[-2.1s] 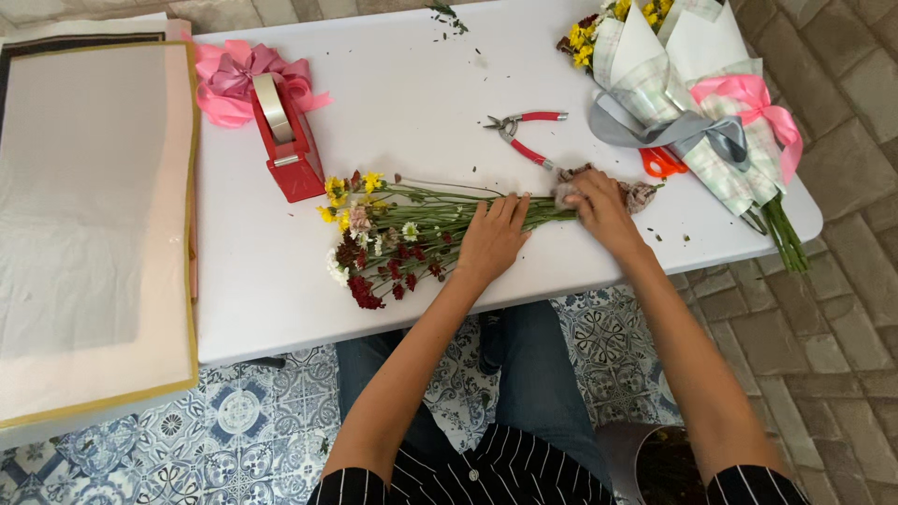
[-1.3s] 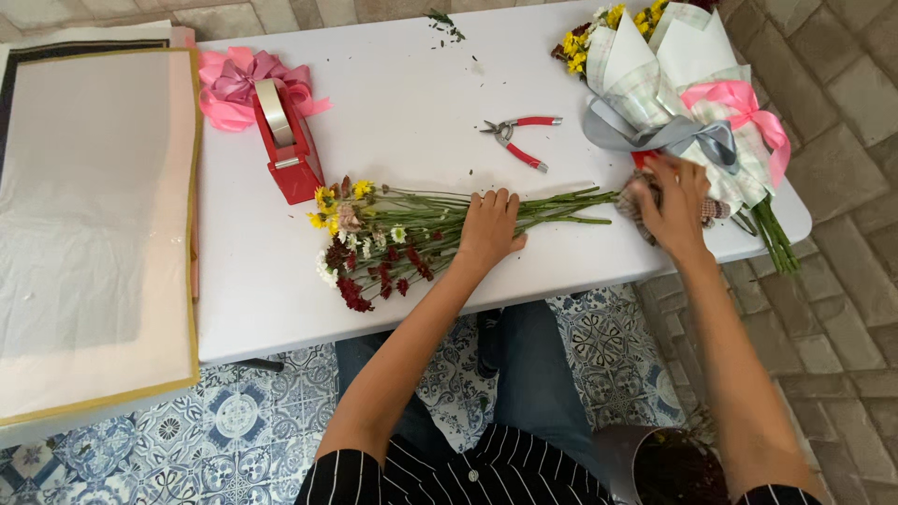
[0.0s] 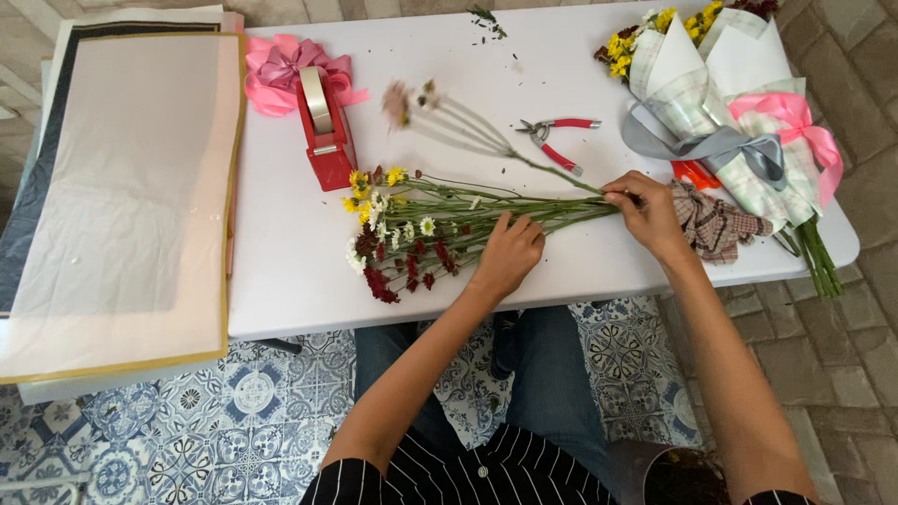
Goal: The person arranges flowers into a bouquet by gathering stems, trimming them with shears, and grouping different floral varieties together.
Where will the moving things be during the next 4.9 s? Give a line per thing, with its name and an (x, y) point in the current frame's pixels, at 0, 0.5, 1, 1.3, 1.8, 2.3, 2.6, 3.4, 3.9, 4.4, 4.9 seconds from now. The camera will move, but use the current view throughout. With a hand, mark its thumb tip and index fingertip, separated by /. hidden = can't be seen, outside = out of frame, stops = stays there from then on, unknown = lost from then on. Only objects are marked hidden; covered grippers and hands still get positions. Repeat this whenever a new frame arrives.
red-handled pruning shears: (549, 136) (549, 136) (546, 132) (595, 111) (646, 233) (639, 228) (641, 231) (638, 238) (635, 243) (639, 235) (641, 232)
left hand: (532, 240)/(538, 237) (543, 206)/(540, 204) (541, 203)/(538, 199) (541, 203)/(537, 198) (540, 201)/(536, 198) (541, 203)/(534, 201) (540, 203)/(534, 202) (539, 205)/(532, 206) stops
right hand: (603, 191)/(601, 191) (582, 182)/(578, 174) (558, 173)/(552, 117) (588, 140)/(603, 108) (634, 254)/(632, 245) (628, 251)/(628, 242) (632, 255)/(629, 244) (626, 257)/(631, 243) (621, 255)/(632, 252) (640, 253)/(664, 223) (637, 254)/(660, 222)

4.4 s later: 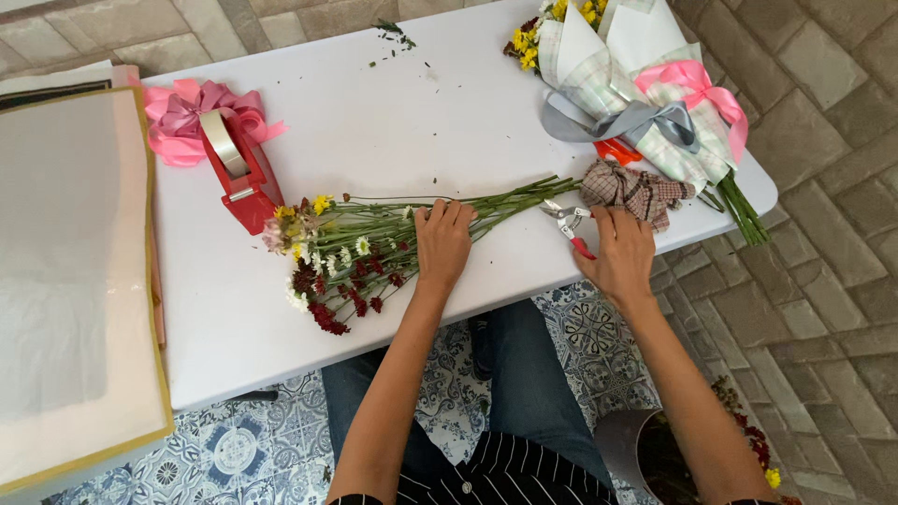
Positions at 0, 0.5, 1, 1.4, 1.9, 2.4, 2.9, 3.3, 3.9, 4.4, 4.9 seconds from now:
red-handled pruning shears: (572, 223) (575, 219) (573, 222) (552, 162) (489, 146) stops
bunch of mixed flowers: (380, 247) (380, 247) (380, 247) (380, 247) (380, 247) (380, 247) (380, 247) (380, 247) (381, 254) (373, 284) (370, 288)
left hand: (478, 210)/(470, 216) (476, 210)/(469, 218) (477, 211)/(469, 218) (482, 217)/(476, 218) (479, 221)/(479, 219) (484, 231)/(484, 234) (445, 251)/(448, 252) (455, 253)/(446, 256) (414, 240)/(410, 223) (407, 294)/(396, 276) (407, 299)/(385, 267)
right hand: (579, 239)/(594, 207) (577, 240)/(591, 205) (578, 239)/(586, 212) (552, 190)/(568, 150) (485, 169)/(502, 133) (475, 208)/(469, 204) (469, 205)/(466, 206) (476, 209)/(473, 210) (476, 271)/(470, 273) (470, 246)/(459, 237) (485, 243)/(475, 232)

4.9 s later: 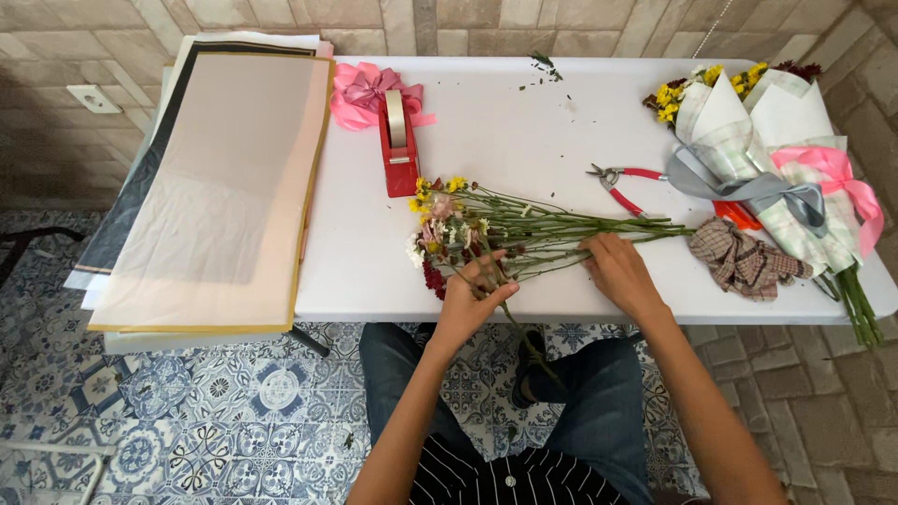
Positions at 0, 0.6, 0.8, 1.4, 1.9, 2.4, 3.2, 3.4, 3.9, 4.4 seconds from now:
bunch of mixed flowers: (480, 267) (489, 267) (486, 269) (494, 250) (485, 255) (477, 255) (469, 258) (468, 258) (469, 252) (470, 250)
left hand: (516, 283)/(502, 250) (525, 288)/(506, 252) (523, 291)/(509, 264) (517, 292)/(502, 277) (515, 286)/(484, 245) (522, 281)/(500, 257) (508, 286)/(494, 272) (507, 284)/(490, 272) (503, 274)/(489, 266) (506, 262)/(495, 255)
right hand: (588, 261)/(582, 249) (584, 277)/(579, 260) (589, 281)/(588, 277) (578, 320)/(572, 320) (537, 322)/(531, 324) (531, 334)/(530, 319) (590, 223)/(583, 218) (586, 232)/(585, 226) (609, 251)/(605, 244) (577, 298)/(572, 295)

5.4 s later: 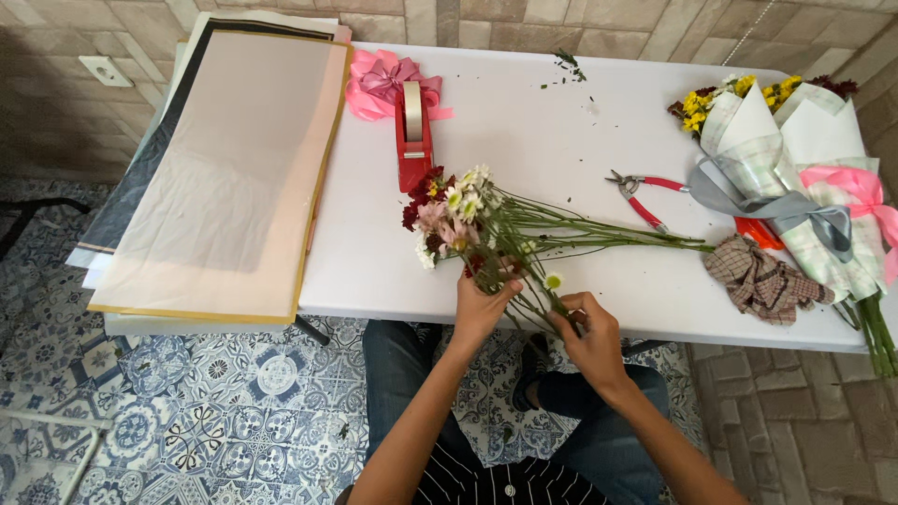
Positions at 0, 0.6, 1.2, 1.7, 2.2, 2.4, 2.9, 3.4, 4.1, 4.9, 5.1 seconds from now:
bunch of mixed flowers: (483, 245) (503, 236) (525, 230) (506, 235) (498, 239) (490, 244) (495, 243) (488, 239) (466, 237) (462, 238) (470, 229)
left hand: (524, 276)/(507, 255) (520, 281)/(504, 254) (482, 267)/(485, 255) (504, 262)/(498, 235) (551, 292)/(516, 258) (538, 278)/(497, 241) (548, 302)/(494, 250) (551, 286)/(495, 237) (514, 287)/(458, 252) (517, 273)/(485, 241) (520, 261)/(482, 230)
right hand: (551, 311)/(557, 309) (565, 308)/(576, 310) (576, 309)/(591, 314) (551, 313)/(565, 317) (540, 315)/(548, 324) (530, 320)/(543, 334) (525, 322)/(539, 335) (521, 311)/(531, 325) (601, 236)/(598, 223) (630, 241)/(624, 242) (617, 275)/(608, 276)

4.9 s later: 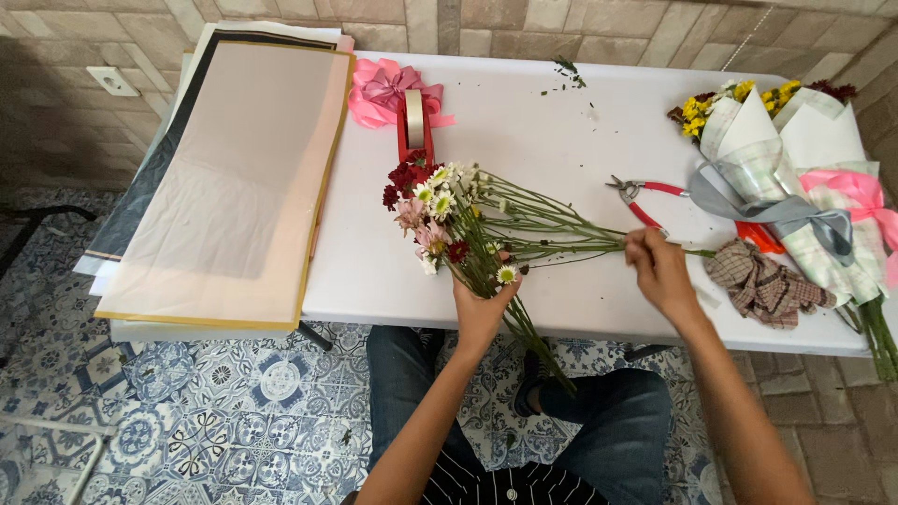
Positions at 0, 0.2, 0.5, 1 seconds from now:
bunch of mixed flowers: (463, 241) (471, 232) (475, 233) (482, 232)
right hand: (631, 244)/(625, 244) (618, 277)/(609, 278) (567, 314)/(557, 315) (540, 318)/(531, 322)

